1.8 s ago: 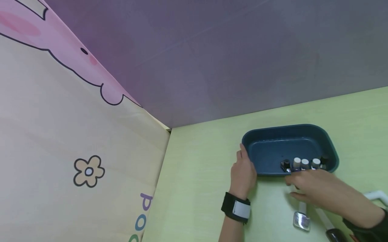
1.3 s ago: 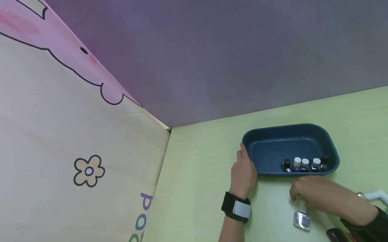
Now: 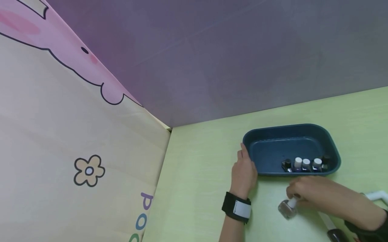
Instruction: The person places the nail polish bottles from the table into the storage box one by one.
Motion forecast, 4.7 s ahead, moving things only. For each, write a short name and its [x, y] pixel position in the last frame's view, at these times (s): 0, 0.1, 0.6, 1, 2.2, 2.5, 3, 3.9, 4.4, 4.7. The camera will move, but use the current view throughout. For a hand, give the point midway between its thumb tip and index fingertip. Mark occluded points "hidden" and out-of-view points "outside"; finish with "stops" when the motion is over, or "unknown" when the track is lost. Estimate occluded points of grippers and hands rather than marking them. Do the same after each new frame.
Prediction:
square silvery-mauve nail polish bottle with white cap: [289, 208] [288, 205] [291, 198] [288, 196] [277, 179] [276, 173] [276, 168] [279, 167] stops
right hand: [294, 203] [293, 203] [290, 203] [287, 199] [278, 180] [279, 176] [279, 171] [278, 169] [282, 171] [278, 169]

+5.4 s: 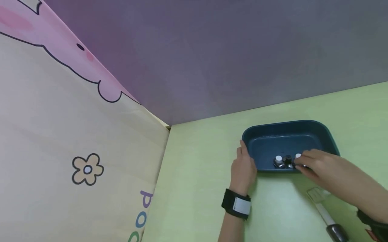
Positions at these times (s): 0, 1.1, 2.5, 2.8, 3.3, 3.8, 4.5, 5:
pale translucent nail polish bottle with white cap: [317, 195] [315, 197] [318, 190] [322, 185] [330, 171] [340, 154] [333, 146] [326, 147]
right hand: [293, 167] [322, 197] [319, 193] unknown

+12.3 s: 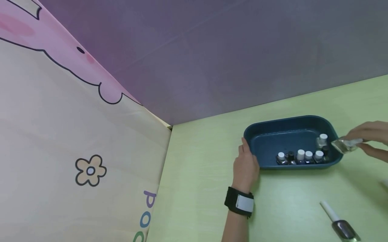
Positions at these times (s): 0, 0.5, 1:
square gold glitter nail polish bottle with white cap: [344, 145] [330, 136] hidden
right hand: [352, 140] [338, 135] unknown

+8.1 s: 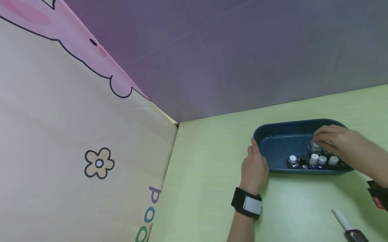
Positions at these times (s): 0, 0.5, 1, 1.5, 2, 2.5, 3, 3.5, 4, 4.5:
dark brown nail polish bottle with long white cap: [351, 231] [351, 231] [351, 231] [351, 231] [351, 231] [351, 231] [353, 234] [352, 230] [338, 210] [324, 190]
right hand: [316, 146] [317, 150] [320, 147] [323, 152] [325, 169] [324, 198] [326, 203] [327, 199] unknown

